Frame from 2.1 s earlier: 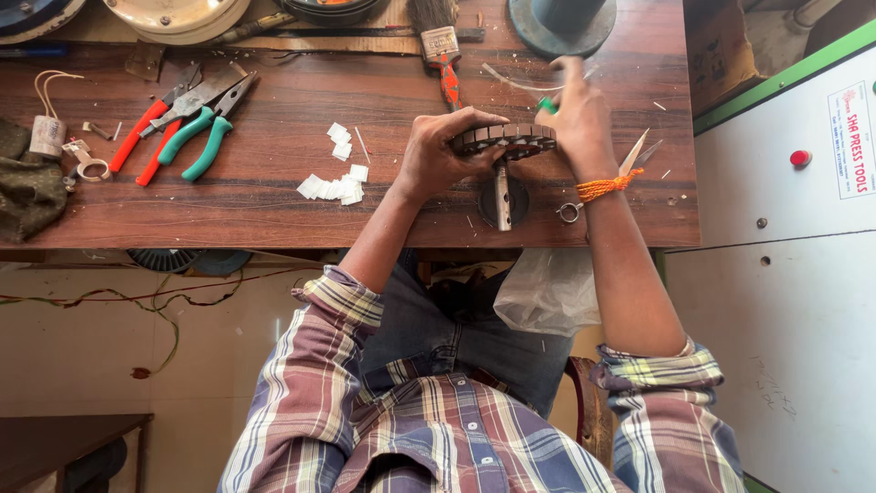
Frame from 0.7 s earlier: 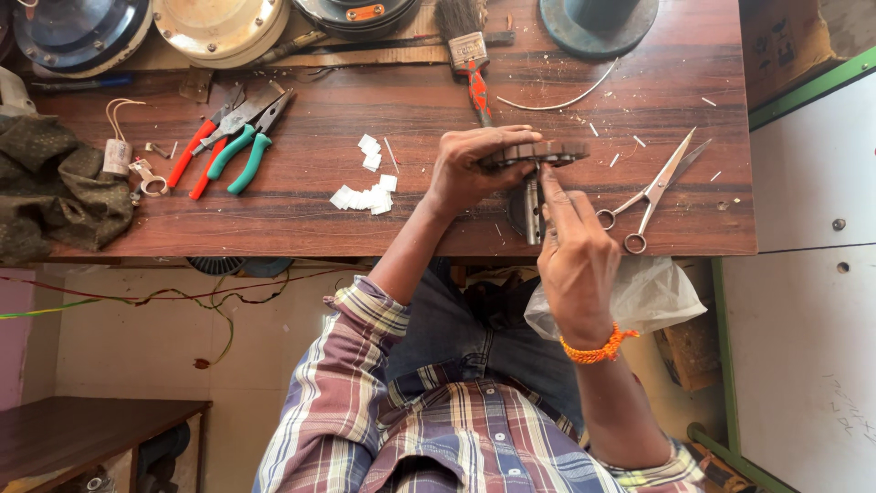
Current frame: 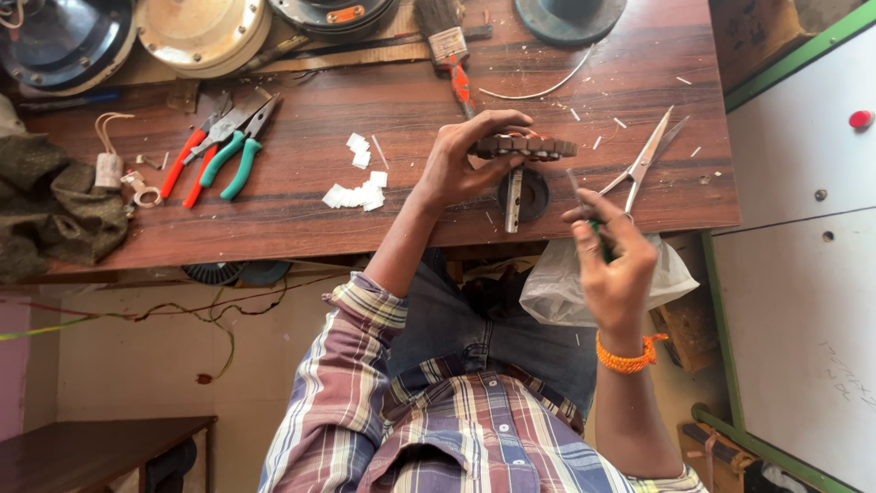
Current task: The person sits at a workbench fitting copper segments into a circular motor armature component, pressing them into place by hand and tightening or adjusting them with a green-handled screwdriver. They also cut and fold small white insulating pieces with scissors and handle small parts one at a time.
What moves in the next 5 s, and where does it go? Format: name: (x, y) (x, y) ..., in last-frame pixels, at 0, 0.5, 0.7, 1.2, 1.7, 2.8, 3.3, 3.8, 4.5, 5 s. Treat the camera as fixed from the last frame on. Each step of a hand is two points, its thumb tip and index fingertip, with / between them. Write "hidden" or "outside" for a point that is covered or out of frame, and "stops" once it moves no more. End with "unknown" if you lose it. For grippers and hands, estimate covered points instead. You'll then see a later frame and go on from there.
slotted motor armature with copper coils and shaft: (521, 147) (519, 135) (524, 139) (530, 141) (532, 142) (537, 156) (536, 159) (539, 157) (528, 155) (520, 149)
green-handled screwdriver: (591, 219) (576, 204) (553, 202) (545, 195) (546, 200) (556, 214) (772, 195) (746, 132) (650, 103) (651, 81)
left hand: (521, 159)/(525, 119) (513, 140)/(512, 104) (518, 149)/(525, 111) (527, 156)/(533, 122) (528, 158)/(535, 124) (534, 174)/(537, 134) (531, 180)/(530, 141) (521, 203)/(535, 166) (509, 199)/(520, 127) (521, 159)/(547, 114)
right hand: (578, 223)/(585, 192) (575, 204)/(573, 177) (557, 207)/(552, 180) (548, 195)/(546, 159) (550, 197)/(549, 162) (564, 222)/(561, 192) (744, 192)/(771, 184) (725, 169)/(771, 109) (646, 123)/(646, 115) (648, 100)/(645, 93)

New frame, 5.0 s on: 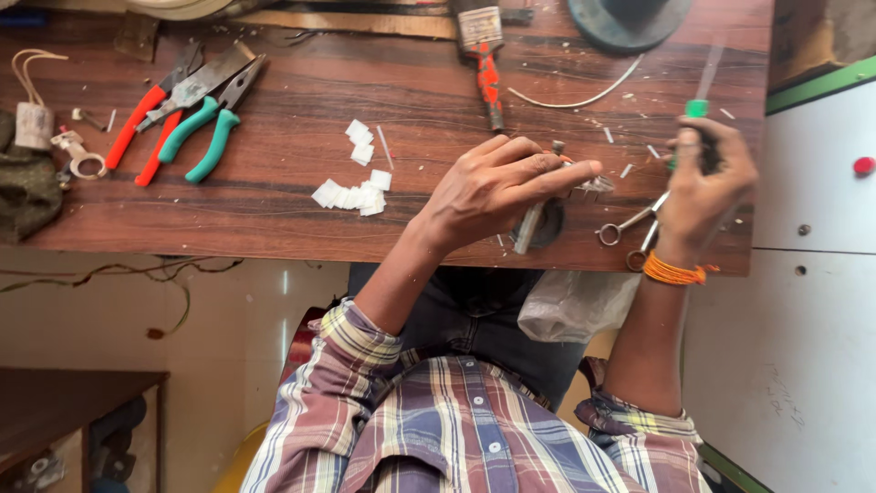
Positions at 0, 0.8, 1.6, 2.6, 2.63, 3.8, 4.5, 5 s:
green-handled screwdriver: (697, 110) (795, 202) (654, 236) (614, 242) (614, 243) (656, 227) (648, 223) (633, 238)
left hand: (550, 188)/(598, 153) (541, 185)/(592, 145) (540, 208)/(577, 144) (548, 191)/(578, 165) (549, 193)/(577, 166) (543, 207)/(567, 168) (547, 211)/(574, 167) (548, 190)/(594, 164)
right hand: (689, 130)/(687, 122) (764, 219)/(795, 190) (651, 240)/(702, 217) (587, 236)/(617, 220) (586, 236)/(617, 223) (638, 224)/(658, 213) (628, 220)/(655, 207) (611, 230)/(632, 218)

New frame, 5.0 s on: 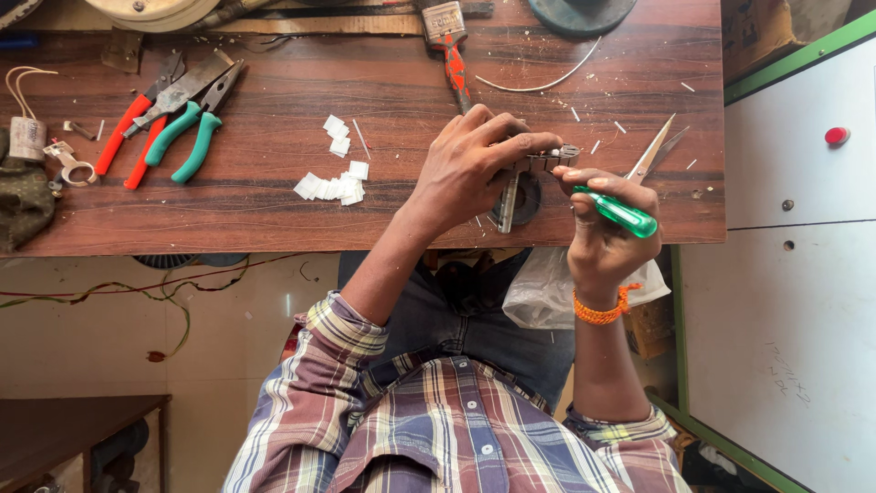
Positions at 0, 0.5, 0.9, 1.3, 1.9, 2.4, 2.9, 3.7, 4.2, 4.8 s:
slotted motor armature with copper coils and shaft: (528, 159) (527, 157) (509, 155) (515, 153) (509, 164) (498, 147) (506, 138) (521, 162) stops
green-handled screwdriver: (598, 201) (574, 232) (643, 128) (565, 129) stops
steel scissors: (637, 174) (637, 174) (637, 174) (637, 174) (637, 174) (637, 174) (637, 174) (628, 186) (639, 188) (651, 207)
black ring: (513, 199) (513, 199) (513, 199) (513, 199) (513, 199) (513, 199) (528, 188) (508, 151) stops
small white insulating square: hidden hidden hidden hidden hidden hidden hidden (298, 196) (278, 184) (275, 205)
left hand: (519, 168)/(557, 136) (516, 168)/(548, 145) (507, 188)/(504, 110) (505, 172)/(510, 138) (497, 179)/(512, 146) (461, 173)/(433, 105) (483, 148)/(484, 113) (415, 186)/(397, 133) (293, 214)/(273, 188) (316, 233)/(270, 188)
right hand: (576, 194)/(596, 183) (548, 214)/(566, 207) (616, 135)/(636, 126) (550, 172)/(556, 127) (532, 184)/(516, 132) (556, 156)/(571, 127) (533, 213)/(550, 181) (601, 217)/(603, 197) (645, 245)/(648, 240) (663, 235)/(668, 243)

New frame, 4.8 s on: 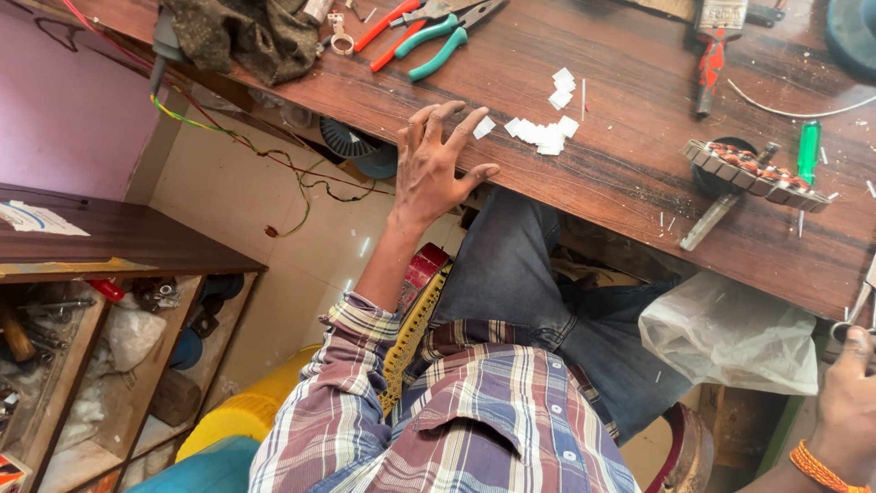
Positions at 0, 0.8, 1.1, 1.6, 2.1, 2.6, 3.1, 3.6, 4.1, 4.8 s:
steel scissors: (868, 285) (686, 357) (602, 306) (592, 302) (628, 301) (593, 300) (592, 301) (836, 323) (854, 245) (854, 245)
small white insulating piece: hidden (557, 238) (597, 269) (584, 266) (579, 248) (589, 257) (595, 261) (584, 239) (584, 297) (621, 310)
left hand: (498, 169)/(480, 113) (556, 224)/(563, 214) (599, 258)/(602, 253) (586, 253)/(586, 255) (572, 247)/(575, 244) (583, 249)/(589, 235) (591, 250)/(595, 227) (578, 239)/(576, 238) (580, 295)/(576, 291) (613, 305)/(617, 301)
right hand: (855, 325)/(852, 337) (635, 370)/(646, 356) (570, 384)/(562, 334) (569, 375)/(562, 336) (582, 363)/(585, 328) (557, 378)/(555, 320) (559, 369)/(553, 325) (758, 367)/(781, 335) (726, 310)/(738, 281) (632, 308)/(637, 308)

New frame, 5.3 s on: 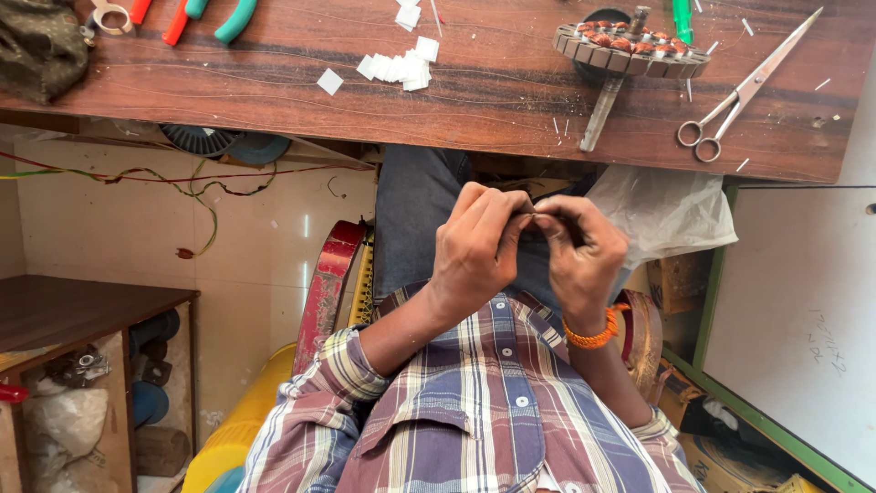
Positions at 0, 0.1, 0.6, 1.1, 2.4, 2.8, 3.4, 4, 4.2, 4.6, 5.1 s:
slotted motor armature with copper coils and shaft: (631, 51) (631, 51) (631, 51) (631, 51) (631, 51) (631, 51) (631, 51) (631, 51) (631, 51) (631, 51) (648, 32)
small white insulating piece: (534, 211) (540, 212) (521, 238) (505, 258) (512, 252) (533, 257) (521, 229) (533, 253) (530, 258) (589, 230) (756, 267)
left hand: (527, 213)/(526, 203) (532, 218)/(532, 203) (545, 222)/(550, 219) (386, 203)/(402, 209) (503, 257)/(504, 252) (527, 258)/(526, 254) (516, 230)/(519, 224) (528, 262)/(536, 240) (526, 263)/(526, 253) (578, 214)/(593, 149) (636, 56)/(651, 10)
right hand: (539, 210)/(545, 203) (543, 205)/(545, 200) (583, 219)/(577, 189) (540, 267)/(537, 258) (517, 258)/(521, 249) (537, 262)/(547, 255) (528, 236)/(536, 228) (544, 248)/(542, 244) (539, 256)/(536, 254) (603, 234)/(596, 220) (756, 273)/(755, 268)

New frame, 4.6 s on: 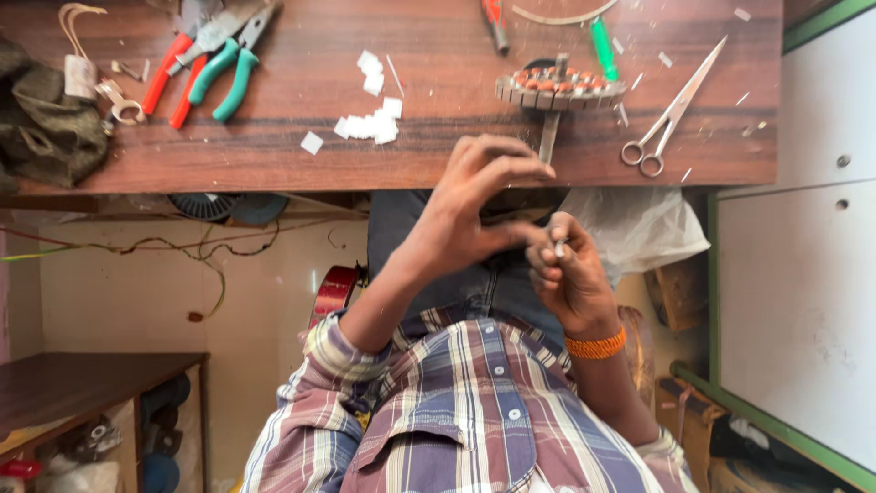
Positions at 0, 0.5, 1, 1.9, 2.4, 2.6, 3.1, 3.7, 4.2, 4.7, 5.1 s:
slotted motor armature with copper coils and shaft: (558, 90) (576, 74) (573, 87) (575, 81) (572, 73) (570, 77) (574, 77) (571, 76) (565, 73) (576, 89) (583, 91)
small white insulating piece: (560, 249) (722, 268) (605, 118) (590, 128) (598, 123) (604, 102) (592, 97) (594, 92) (594, 87) (586, 104) (594, 105)
left hand: (535, 233)/(537, 174) (569, 95)/(572, 57) (580, 99)/(571, 69) (573, 100)/(600, 32) (569, 90)/(576, 54) (572, 93)/(580, 54) (575, 91)/(589, 51) (580, 89)/(600, 44) (584, 89)/(586, 55) (570, 109)/(580, 80) (569, 112)/(567, 91)
right hand: (569, 250)/(562, 239) (718, 272)/(719, 268) (613, 113)/(626, 120) (595, 118)/(615, 119) (600, 109)/(617, 108) (608, 92)/(625, 93) (601, 92)/(607, 90) (609, 95)/(607, 85) (606, 88)/(608, 79) (600, 101)/(608, 96) (615, 117)/(597, 101)

